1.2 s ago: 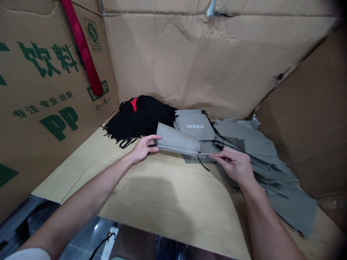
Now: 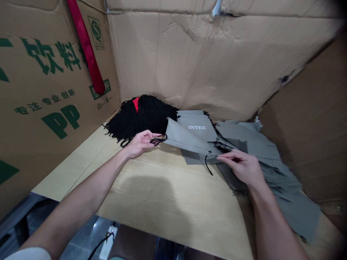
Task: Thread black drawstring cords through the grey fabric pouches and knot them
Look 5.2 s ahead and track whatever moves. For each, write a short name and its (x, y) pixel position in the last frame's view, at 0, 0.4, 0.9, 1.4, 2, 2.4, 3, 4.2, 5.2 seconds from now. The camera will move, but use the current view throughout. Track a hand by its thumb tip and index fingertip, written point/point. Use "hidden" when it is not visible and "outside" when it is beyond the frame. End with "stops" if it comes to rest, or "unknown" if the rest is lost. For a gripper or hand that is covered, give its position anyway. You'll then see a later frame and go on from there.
grey fabric pouch: (185, 139) (186, 138) (186, 138) (186, 139) (186, 137) (181, 141) (180, 138) (178, 135) (169, 134)
black drawstring cord: (207, 165) (207, 165) (207, 165) (207, 165) (208, 165) (205, 168) (203, 164) (199, 163) (188, 163)
thin metal threading needle: (210, 155) (211, 155) (211, 156) (211, 156) (211, 156) (208, 156) (206, 154) (203, 152) (193, 154)
left hand: (155, 146)/(152, 139) (157, 143)/(155, 137) (151, 143)/(155, 140) (156, 143)/(156, 140) (156, 147)/(157, 136) (156, 139)/(155, 138) (155, 133)/(152, 135) (156, 137)/(154, 137) (148, 132)/(148, 138)
right hand: (219, 157)/(219, 158) (219, 157)/(219, 158) (219, 157)/(219, 158) (218, 158)/(218, 158) (218, 157)/(218, 158) (214, 158)/(214, 159) (212, 156)/(212, 158) (209, 155)/(208, 156) (200, 157)/(199, 159)

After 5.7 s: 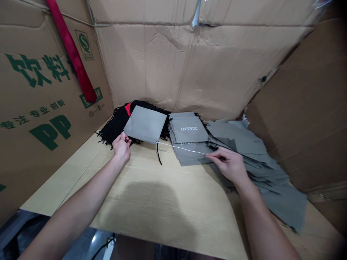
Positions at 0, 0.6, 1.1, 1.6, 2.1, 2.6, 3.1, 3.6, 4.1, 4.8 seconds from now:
grey fabric pouch: (145, 124) (142, 124) (164, 144) (180, 169) (167, 157) (166, 157) (166, 153) (164, 148) (162, 146) (156, 152)
black drawstring cord: (158, 154) (156, 153) (170, 178) (187, 214) (171, 197) (183, 193) (186, 171) (184, 162) (187, 157) (179, 169)
thin metal threading needle: (187, 149) (188, 150) (202, 149) (201, 159) (198, 165) (223, 179) (223, 179) hidden hidden (190, 162)
left hand: (124, 130)/(125, 136) (120, 129)/(122, 136) (142, 137)/(140, 141) (154, 158)/(156, 158) (146, 139)/(148, 139) (147, 138)/(147, 138) (143, 137)/(143, 138) (137, 134)/(136, 135) (134, 132)/(132, 133) (176, 172)/(177, 170)
right hand: (207, 156)/(208, 158) (215, 157)/(216, 159) (212, 154)/(212, 155) (204, 161)/(203, 161) (201, 168)/(201, 166) (174, 182)/(176, 160) (175, 173)/(178, 168) (185, 164)/(186, 163) (192, 159)/(192, 158) (182, 170)/(182, 166)

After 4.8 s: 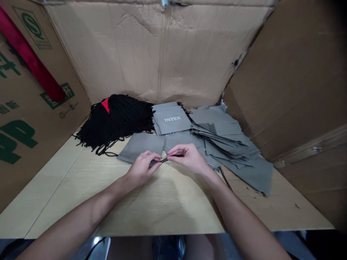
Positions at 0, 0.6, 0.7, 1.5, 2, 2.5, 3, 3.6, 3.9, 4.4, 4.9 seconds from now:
grey fabric pouch: (140, 146) (137, 148) (138, 148) (137, 148) (136, 148) (142, 149) (143, 148) (139, 149) (134, 155) (132, 154) (131, 155)
black drawstring cord: (164, 160) (165, 161) (166, 160) (167, 165) (161, 167) (170, 164) (171, 164) (164, 163) (167, 161) (169, 161) (165, 163)
thin metal threading needle: (172, 151) (173, 149) (173, 149) (174, 150) (204, 163) (170, 149) (171, 149) (206, 164) (206, 163) (169, 147) (205, 163)
left hand: (162, 163)/(163, 161) (161, 164)/(162, 166) (161, 164)/(162, 166) (158, 170)/(162, 162) (159, 168)/(162, 161) (148, 160)/(151, 152) (146, 161)/(151, 150) (165, 167)/(167, 160) (169, 163)/(168, 164) (165, 164)/(164, 165) (164, 166)/(164, 165)
right hand: (166, 160)/(167, 156) (171, 158)/(173, 155) (173, 157)/(174, 154) (183, 163)/(181, 155) (168, 167)/(162, 164) (173, 162)/(171, 163) (177, 164)/(176, 162) (170, 167)/(166, 162) (170, 161)/(169, 157) (175, 159)/(177, 156) (169, 166)/(167, 161)

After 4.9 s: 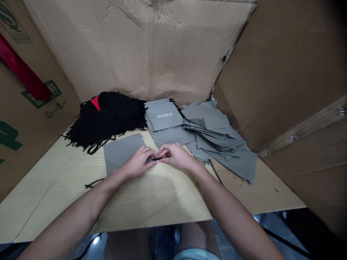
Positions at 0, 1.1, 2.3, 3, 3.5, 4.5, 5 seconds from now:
grey fabric pouch: (124, 152) (126, 152) (127, 152) (121, 151) (117, 154) (119, 159) (121, 162)
black drawstring cord: (158, 158) (158, 156) (152, 150) (153, 149) (153, 157) (154, 149) (153, 151)
left hand: (157, 162)/(156, 160) (159, 161)/(157, 165) (149, 152)/(151, 159) (154, 154)/(157, 154) (154, 157)/(156, 157) (157, 153)/(155, 151) (155, 153)/(153, 149)
right hand: (161, 161)/(160, 156) (161, 152)/(159, 154) (161, 150)/(155, 150) (155, 154)/(155, 157) (154, 153)/(154, 151) stops

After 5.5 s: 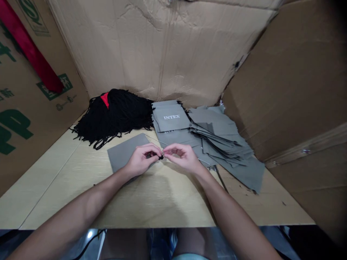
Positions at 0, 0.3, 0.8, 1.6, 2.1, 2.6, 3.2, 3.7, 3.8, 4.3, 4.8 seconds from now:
grey fabric pouch: (126, 153) (127, 154) (133, 156) (132, 155) (132, 155) (131, 154) (129, 154) (128, 155) (128, 155) (126, 156) (125, 155)
black drawstring cord: (161, 157) (161, 162) (163, 166) (162, 167) (162, 166) (163, 162) (162, 160) (165, 156) stops
thin metal threading needle: (201, 161) (203, 162) (203, 161) (202, 160) (202, 161) (202, 160) (201, 161) (164, 143) (164, 143) (201, 160) (200, 160)
left hand: (160, 157)/(161, 158) (161, 160)/(161, 161) (165, 167)/(163, 166) (164, 166)/(162, 166) (164, 167)/(162, 166) (164, 165)/(162, 163) (163, 164)/(161, 160) (165, 164)/(163, 157) (165, 162)/(162, 156) (166, 161)/(161, 154) (164, 161)/(163, 158)
right hand: (165, 157)/(163, 153) (164, 163)/(162, 162) (169, 170)/(167, 168) (167, 168)/(162, 166) (167, 169)/(164, 167) (165, 162)/(165, 157) (164, 162)/(163, 160) (167, 153)/(168, 150) (168, 152)/(169, 149) (162, 162)/(162, 153) (163, 160)/(161, 154)

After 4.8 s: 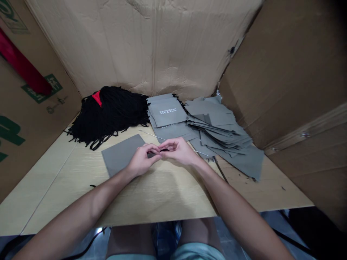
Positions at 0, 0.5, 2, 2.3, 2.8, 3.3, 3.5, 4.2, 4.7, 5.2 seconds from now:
grey fabric pouch: (121, 154) (121, 154) (122, 153) (123, 153) (124, 154) (125, 153) (135, 162) (136, 157) (138, 156) (141, 154)
black drawstring cord: (162, 150) (160, 153) (161, 153) (163, 153) (163, 151) (165, 154) (163, 157) (163, 160) (166, 158) (166, 157)
thin metal threading needle: (198, 152) (165, 140) (162, 140) (163, 140) (159, 138) (165, 141) (162, 139) (164, 142) stops
left hand: (162, 156)/(160, 153) (161, 157)/(160, 158) (161, 155)/(160, 162) (161, 157)/(159, 164) (162, 156)/(160, 163) (162, 153)/(162, 150) (147, 143)/(147, 144) (109, 188)/(109, 191) (101, 191)/(102, 191) (106, 187)/(111, 186)
right hand: (160, 155)/(158, 150) (164, 154)/(163, 151) (165, 152)/(164, 153) (166, 151)/(167, 153) (168, 140)/(166, 145) (166, 153)/(166, 150) (164, 154)/(164, 151) (161, 164)/(155, 165) (164, 163)/(158, 164) (166, 163)/(161, 164)

